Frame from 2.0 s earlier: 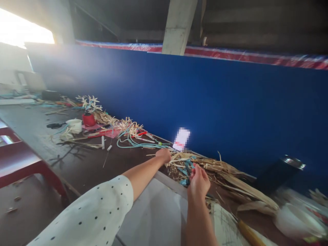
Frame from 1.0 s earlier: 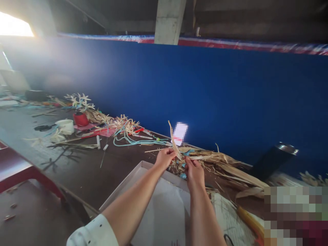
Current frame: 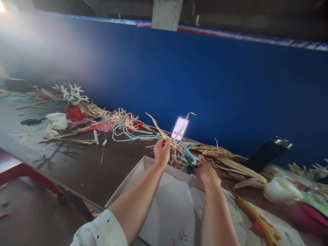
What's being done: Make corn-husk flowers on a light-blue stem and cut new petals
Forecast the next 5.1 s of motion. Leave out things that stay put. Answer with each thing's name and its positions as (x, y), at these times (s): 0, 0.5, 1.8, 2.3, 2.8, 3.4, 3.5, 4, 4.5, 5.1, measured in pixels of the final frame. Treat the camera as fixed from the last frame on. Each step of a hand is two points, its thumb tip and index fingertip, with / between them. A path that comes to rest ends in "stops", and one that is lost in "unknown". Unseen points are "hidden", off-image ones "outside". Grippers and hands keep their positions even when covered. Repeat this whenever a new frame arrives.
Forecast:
pale dried corn-husk strip: (166, 137) (163, 135) (163, 135) (164, 141) (166, 138) (168, 140) (168, 140) (166, 140) (161, 139) (177, 143)
black-handled scissors: (191, 167) (186, 165) (173, 161) (170, 159) (177, 157) (177, 156) (177, 156) (177, 156) (188, 154) (193, 155)
left hand: (168, 139)/(170, 144) (164, 136)/(165, 139) (161, 135)/(161, 138) (166, 138)/(165, 139) (171, 141)/(172, 144) (172, 141)/(174, 144) (173, 142)/(174, 143) (172, 142)/(173, 144) (173, 140)/(174, 144) (182, 151)/(182, 154)
right hand: (194, 169)/(196, 165) (189, 167)/(192, 163) (177, 159)/(177, 161) (173, 160)/(173, 160) (178, 155)/(177, 154) (177, 155)/(177, 153) (177, 155)/(177, 153) (178, 156)/(177, 154) (189, 152)/(190, 152) (187, 153)/(189, 150)

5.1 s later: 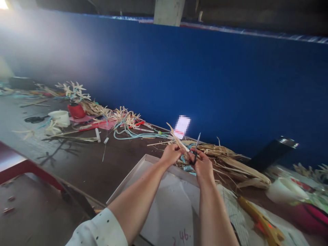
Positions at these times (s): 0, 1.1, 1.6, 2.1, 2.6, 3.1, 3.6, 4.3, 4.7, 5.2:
pale dried corn-husk strip: (178, 141) (172, 139) (176, 136) (177, 139) (177, 140) (177, 138) (179, 139) (192, 146) (190, 145) (199, 160)
black-handled scissors: (195, 153) (196, 164) (194, 165) (192, 165) (191, 166) (189, 164) (187, 161) hidden hidden hidden
left hand: (184, 149)/(183, 153) (177, 144)/(177, 150) (179, 146)/(181, 145) (179, 146)/(179, 148) (179, 145)/(179, 148) (178, 146)/(178, 150) (180, 149)/(180, 150) (186, 152)/(185, 155) (182, 149)/(182, 153) (192, 158)/(190, 165)
right hand: (188, 152)/(190, 148) (195, 163)/(198, 162) (196, 167)/(197, 165) (193, 165)/(196, 165) (194, 166)/(195, 161) (191, 166)/(190, 165) (190, 160)/(189, 159) (189, 150)/(189, 151) (187, 149)/(186, 151) (208, 150)/(209, 154)

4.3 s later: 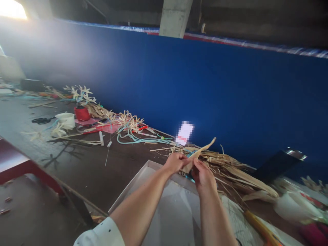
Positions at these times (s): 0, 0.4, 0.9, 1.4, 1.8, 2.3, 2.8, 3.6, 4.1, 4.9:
pale dried corn-husk strip: (196, 154) (194, 153) (203, 169) (195, 175) (189, 167) (194, 165) (199, 168) (193, 164) (196, 165) (193, 163)
left hand: (190, 160)/(189, 163) (186, 156)/(186, 161) (196, 167)/(193, 174) (201, 165)/(193, 164) (188, 157)/(187, 165) (192, 159)/(190, 164) (199, 163)/(196, 171) (192, 155)/(191, 166) (203, 162)/(198, 165) (196, 157)/(193, 159)
right hand: (193, 159)/(193, 159) (191, 157)/(190, 159) (212, 159)/(214, 163) (197, 158)/(197, 160) (194, 158)/(194, 160) (198, 157)/(198, 159) (206, 158)/(204, 161) (198, 157)/(196, 160) (201, 156)/(199, 164) (196, 159)/(196, 159)

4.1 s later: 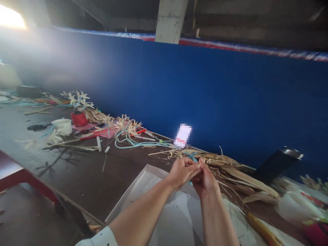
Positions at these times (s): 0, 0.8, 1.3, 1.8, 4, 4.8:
pale dried corn-husk strip: (195, 168) (191, 166) (193, 167) (194, 164) (202, 176) (196, 171)
left hand: (201, 164)/(197, 168) (195, 160)/(192, 162) (196, 160)/(194, 168) (194, 159)/(193, 165) (200, 170)/(198, 175) (194, 163)/(193, 170)

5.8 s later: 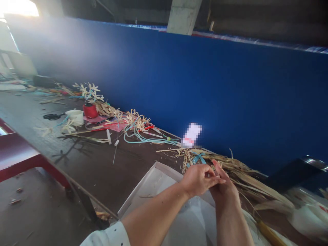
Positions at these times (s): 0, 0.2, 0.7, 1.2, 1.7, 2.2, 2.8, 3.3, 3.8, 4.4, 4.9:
pale dried corn-husk strip: (212, 177) (215, 176) (218, 180) (211, 165) (212, 171) (205, 161) (205, 158) (201, 152) (197, 147) (183, 144) (175, 148)
black-handled scissors: hidden hidden hidden hidden hidden hidden hidden hidden (202, 180) (200, 177) (208, 169)
left hand: (224, 179)/(214, 179) (221, 177)/(215, 178) (218, 175)/(217, 181) (204, 161)/(203, 167) (209, 165)/(203, 172) (200, 157)/(201, 165) (208, 165)/(198, 165) (202, 158)/(194, 162) (199, 160)/(197, 159) (191, 154)/(189, 155) (188, 152)/(187, 152)
right hand: (216, 164)/(213, 161) (224, 164)/(213, 162) (221, 165)/(215, 167) (208, 162)/(207, 162) (223, 163)/(217, 165) (205, 165)/(204, 164) (207, 165)/(205, 164) (199, 167)/(200, 167) (213, 164)/(209, 165) (200, 179)/(201, 175) (205, 167)/(205, 164)

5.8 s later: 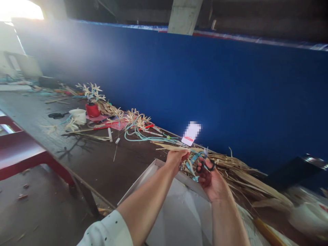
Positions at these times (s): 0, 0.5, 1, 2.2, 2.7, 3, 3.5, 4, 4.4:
pale dried corn-husk strip: (173, 148) (171, 143) (168, 143) (186, 144) (193, 152) (191, 154) (194, 156) (194, 158) (194, 161)
black-handled scissors: (207, 163) (190, 162) (186, 163) (205, 160) (209, 164) (208, 164) stops
left hand: (189, 150)/(187, 149) (184, 143)/(183, 148) (182, 141)/(182, 146) (196, 153)/(195, 155) (196, 150)/(197, 160) (197, 153)/(195, 160) (199, 159)/(195, 164) (195, 157)/(190, 163) (194, 158)/(190, 164)
right hand: (204, 160)/(202, 159) (186, 166)/(186, 158) (184, 167)/(184, 158) (201, 160)/(203, 156) (202, 161)/(204, 158) (201, 162)/(204, 160) (198, 164)/(200, 160) (199, 164)/(202, 161) (200, 164)/(203, 161)

